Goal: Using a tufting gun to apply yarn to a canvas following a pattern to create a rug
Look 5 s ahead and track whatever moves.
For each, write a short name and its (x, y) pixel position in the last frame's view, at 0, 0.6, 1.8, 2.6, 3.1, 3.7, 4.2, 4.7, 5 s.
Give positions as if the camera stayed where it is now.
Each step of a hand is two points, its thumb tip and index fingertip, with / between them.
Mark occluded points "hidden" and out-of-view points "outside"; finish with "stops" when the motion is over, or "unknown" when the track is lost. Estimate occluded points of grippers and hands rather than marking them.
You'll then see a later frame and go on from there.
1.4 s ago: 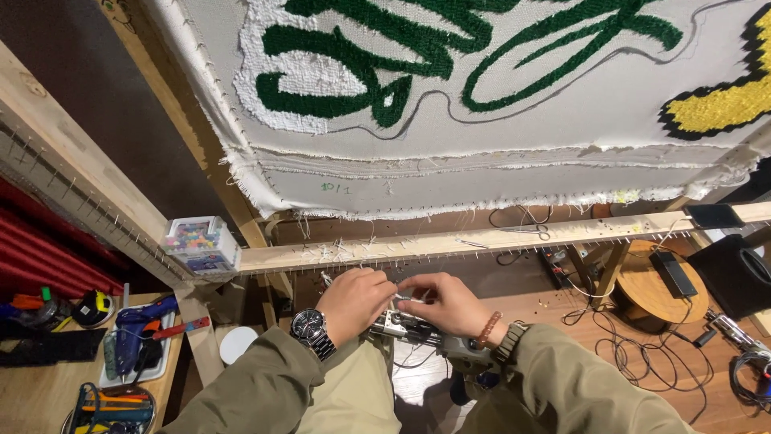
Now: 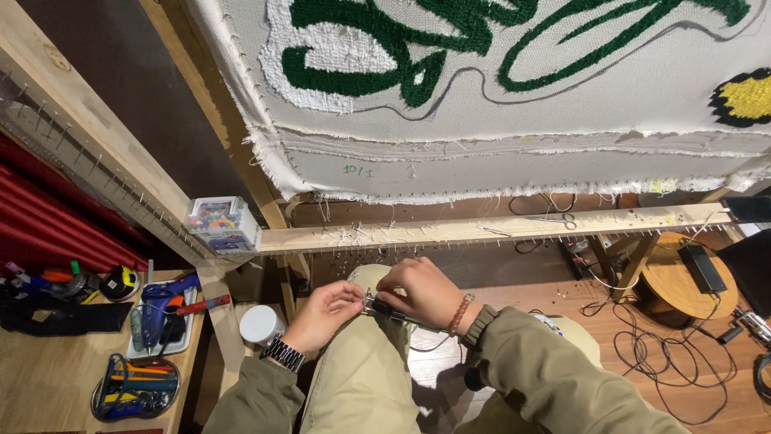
silver and blue tufting gun: (428, 323) (430, 325) (451, 322) (428, 323) (413, 321) (433, 317) (433, 317) (460, 326) (462, 327)
wire yarn threader with tag: hidden hidden (397, 281) hidden hidden hidden (391, 239) (455, 180) (450, 185)
white yarn strand: hidden hidden hidden hidden (362, 305) (376, 301) (389, 296) stops
left hand: (363, 306)/(365, 298) (371, 305)/(375, 278) (387, 286)/(398, 275) (367, 295)/(367, 292) (341, 306)/(346, 304) (308, 284)/(313, 276) (369, 250)/(375, 245) (355, 316)/(369, 287) (383, 333)/(381, 298)
right hand: (376, 298)/(379, 295) (388, 291)/(396, 289) (407, 279)/(398, 276) (383, 291)/(380, 292) (375, 301)/(373, 285) (371, 279)/(363, 263) (397, 226)/(396, 225) (487, 137)/(492, 141) (481, 181)/(480, 182)

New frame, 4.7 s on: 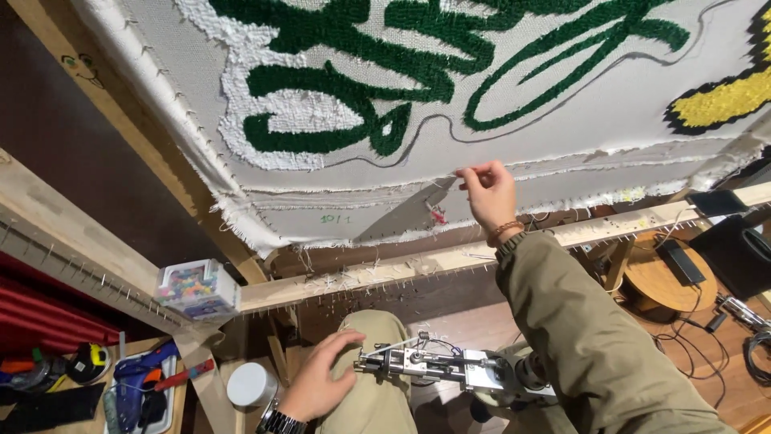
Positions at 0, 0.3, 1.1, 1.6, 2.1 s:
silver and blue tufting gun: (464, 369) (466, 367) (490, 356) (533, 254) (543, 243)
white yarn strand: (393, 346) (393, 346) (406, 319) (412, 202) (440, 175)
left hand: (353, 371)/(365, 336) (385, 386)/(378, 345) (395, 352)/(394, 352) (399, 251)/(410, 251) (450, 253)/(447, 243)
right hand: (465, 169)/(470, 173) (465, 214)/(463, 214) (551, 399)/(547, 366) (587, 345)/(557, 328) (578, 309)/(589, 326)

